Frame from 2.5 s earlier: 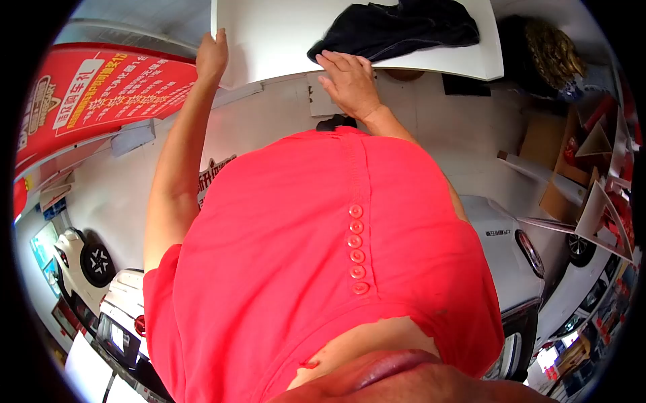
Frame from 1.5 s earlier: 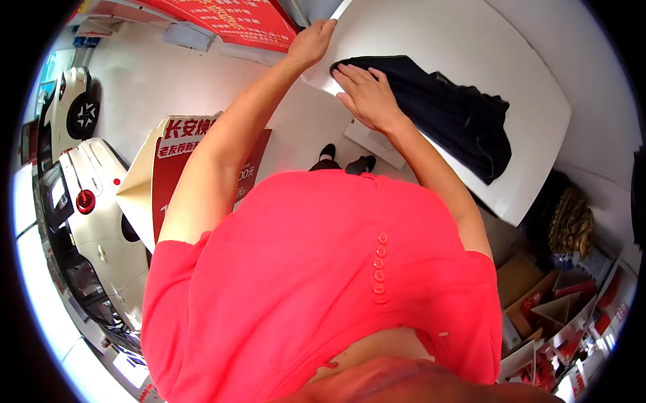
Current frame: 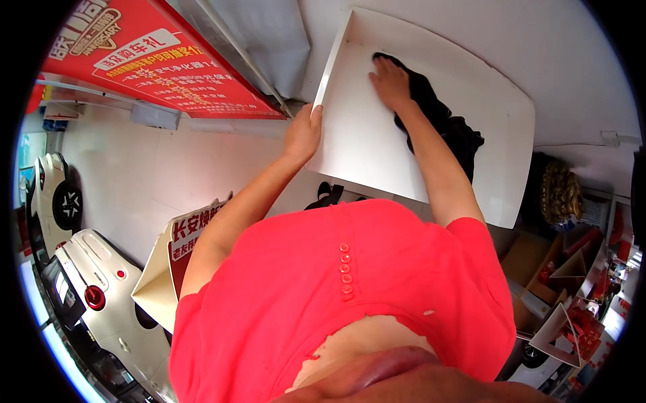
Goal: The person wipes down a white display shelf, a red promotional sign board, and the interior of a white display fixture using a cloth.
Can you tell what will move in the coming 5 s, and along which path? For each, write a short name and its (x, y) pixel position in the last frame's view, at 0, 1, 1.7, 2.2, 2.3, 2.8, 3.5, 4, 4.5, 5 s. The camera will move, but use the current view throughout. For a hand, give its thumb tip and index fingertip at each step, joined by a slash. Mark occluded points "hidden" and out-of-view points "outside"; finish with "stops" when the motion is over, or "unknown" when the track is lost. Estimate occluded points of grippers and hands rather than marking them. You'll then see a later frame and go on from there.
dark navy cloth: (436, 116) (459, 145) (460, 156) (460, 189) (461, 191) (472, 190) (478, 176) (486, 138) (492, 149) (496, 168)
left hand: (318, 107)/(316, 108) (319, 113)/(312, 111) (317, 106)/(305, 102) (319, 104)/(308, 101) (319, 105)/(307, 102) (319, 102)/(308, 100) (322, 109)/(305, 108) (318, 109)/(304, 112) (318, 110)/(302, 111) (319, 105)/(303, 102)
right hand: (372, 75)/(378, 59) (488, 112)/(496, 109) (491, 154)/(503, 155) (490, 210)/(496, 212) (490, 216)/(493, 218) (509, 203)/(520, 203) (519, 161)/(527, 164) (523, 110)/(531, 111) (521, 157)/(512, 157) (512, 207)/(506, 207)

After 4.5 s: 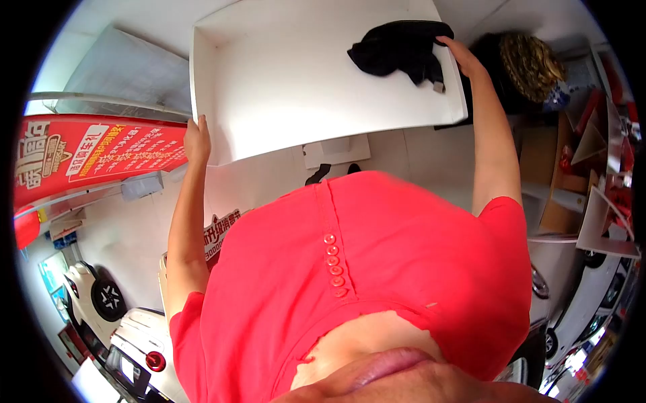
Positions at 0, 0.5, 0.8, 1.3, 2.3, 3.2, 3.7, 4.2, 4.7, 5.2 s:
dark navy cloth: (402, 48) (414, 64) (414, 64) (416, 67) (304, 116) (278, 122) (276, 110) (275, 86) (257, 72) (208, 87)
left hand: (202, 115)/(198, 123) (204, 112)/(197, 116) (204, 112)/(198, 118) (204, 111)/(200, 117) (199, 109)/(205, 114) (173, 159)/(174, 157) (205, 121)/(197, 124) (206, 52)/(196, 58) (203, 43)/(197, 46) (165, 102)/(174, 99)
right hand: (436, 37)/(432, 45) (457, 93)/(456, 99) (459, 99)/(469, 93) (444, 116)/(453, 115) (245, 146)/(240, 153) (206, 170)/(203, 164) (233, 123)/(226, 114) (236, 111)/(231, 89) (247, 108)/(246, 86) (251, 69)/(256, 67)

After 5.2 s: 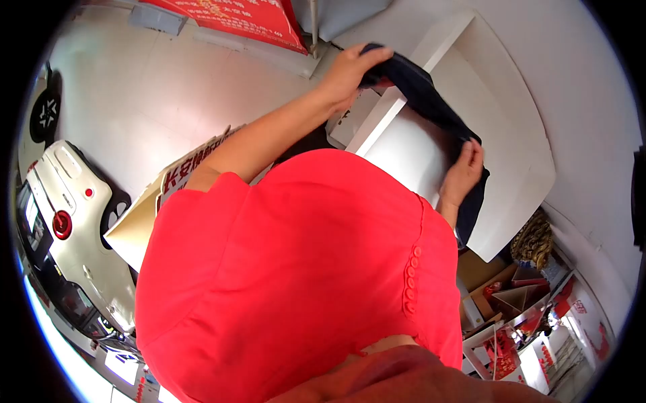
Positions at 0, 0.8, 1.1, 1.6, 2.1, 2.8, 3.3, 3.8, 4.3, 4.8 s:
dark navy cloth: (436, 106) (433, 119) (443, 111) (430, 112) (412, 117) (417, 160) (421, 165) (433, 180) (459, 210) (474, 239)
left hand: (389, 50)/(393, 55) (423, 41)/(421, 40) (455, 11)/(460, 15) (398, 72)/(401, 79) (349, 126)/(361, 136) (348, 189)/(350, 173) (379, 176)/(387, 169) (384, 176)/(396, 174) (437, 212)/(441, 210) (465, 254)/(465, 252)
right hand: (470, 144)/(469, 140) (429, 148)/(448, 137) (426, 148)/(446, 136) (426, 147)/(443, 134) (425, 148)/(440, 136) (428, 159)/(432, 152) (429, 157)/(433, 157) (390, 203)/(420, 190) (443, 235)/(457, 233) (463, 266)/(467, 261)

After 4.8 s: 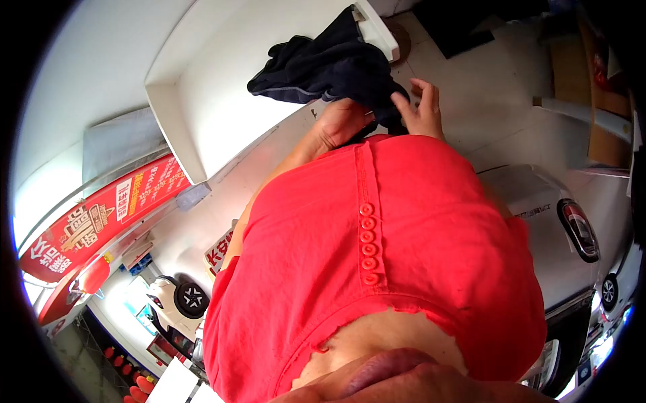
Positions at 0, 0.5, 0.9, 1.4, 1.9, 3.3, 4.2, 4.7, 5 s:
dark navy cloth: (328, 71) (360, 66) (333, 53) (342, 46) outside (309, 24) (333, 9) (356, 24) (310, 64)
left hand: (362, 88)/(378, 82) (361, 94)/(367, 87) (347, 79)/(347, 63) (358, 71)/(352, 61) outside (375, 16)/(343, 1) (378, 10)/(351, 6) (331, 48)/(330, 50) (219, 78)/(208, 80)
right hand: (393, 96)/(413, 79) (454, 60)/(457, 40) (389, 16)/(378, 16) (397, 38)/(392, 39) outside outside (373, 30)/(358, 41) (391, 48)/(378, 56) (423, 21)/(401, 18)

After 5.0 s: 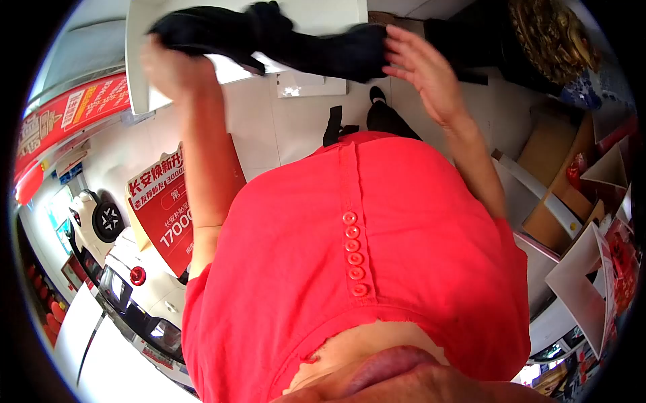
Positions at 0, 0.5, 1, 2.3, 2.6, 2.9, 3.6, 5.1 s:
dark navy cloth: (273, 42) (263, 40) (249, 24) (252, 21) (253, 23) (255, 19) (269, 35) (334, 39)
left hand: (181, 31)/(171, 29) (255, 23)/(256, 26) (269, 23)/(268, 25) (268, 26)/(267, 28) (269, 26)/(269, 27) (272, 19)/(265, 18) (244, 25)/(248, 19) outside
right hand: (406, 47)/(387, 34) (567, 136)/(536, 102) (541, 23)/(508, 4) outside outside outside (419, 31)/(387, 37) (335, 3)/outside

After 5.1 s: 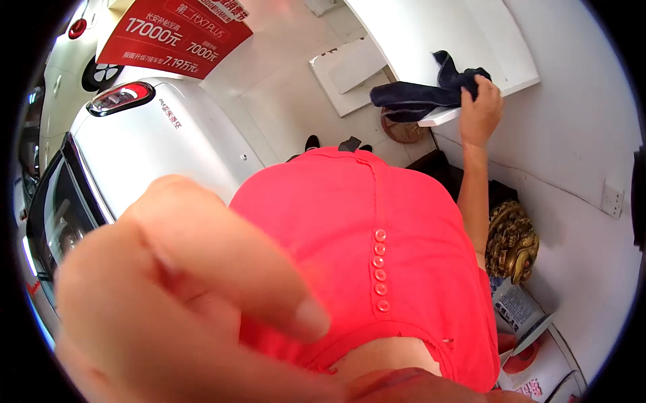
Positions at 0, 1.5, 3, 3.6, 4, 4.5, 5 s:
dark navy cloth: (434, 95) (398, 44) (375, 1) outside outside outside outside
left hand: outside (108, 49)/(110, 40) outside outside outside outside (124, 20)/(113, 20)
right hand: (465, 89)/(477, 76) (383, 73)/(413, 54) outside/(439, 14) outside outside outside outside

